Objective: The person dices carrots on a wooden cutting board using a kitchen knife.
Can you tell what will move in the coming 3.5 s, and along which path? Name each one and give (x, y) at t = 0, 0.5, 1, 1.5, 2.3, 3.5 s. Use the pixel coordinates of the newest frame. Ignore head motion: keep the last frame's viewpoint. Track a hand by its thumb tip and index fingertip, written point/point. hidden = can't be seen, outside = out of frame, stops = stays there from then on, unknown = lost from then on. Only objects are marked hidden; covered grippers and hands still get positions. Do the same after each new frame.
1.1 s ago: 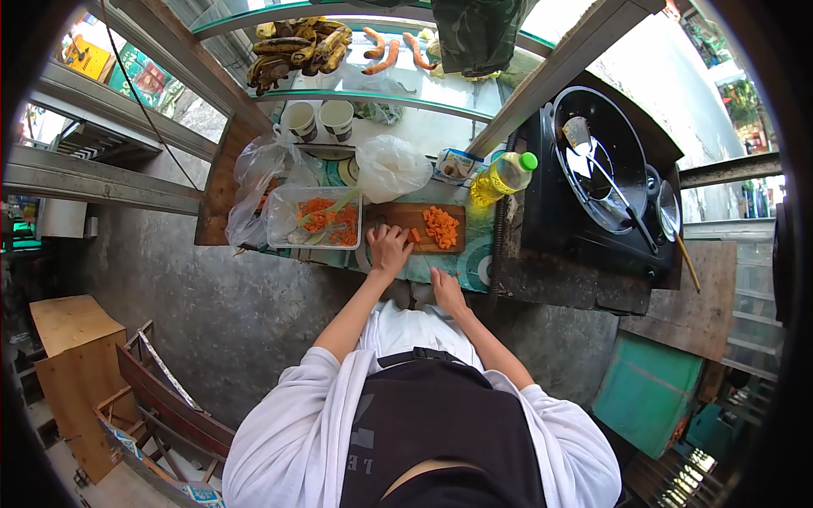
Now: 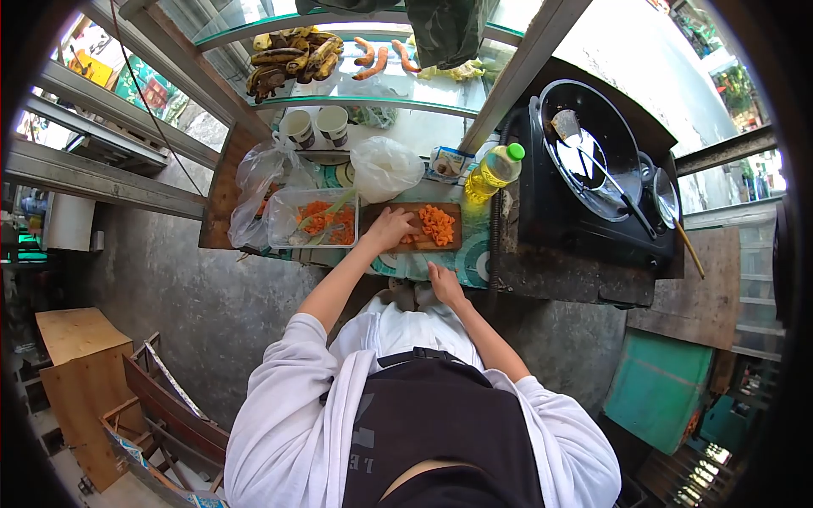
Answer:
small kitchen knife: (431, 265) (437, 268) (449, 270) (437, 263) stops
right hand: (430, 263)/(430, 274) (436, 266)/(442, 280) (447, 267)/(453, 284) (437, 259)/(440, 274) stops

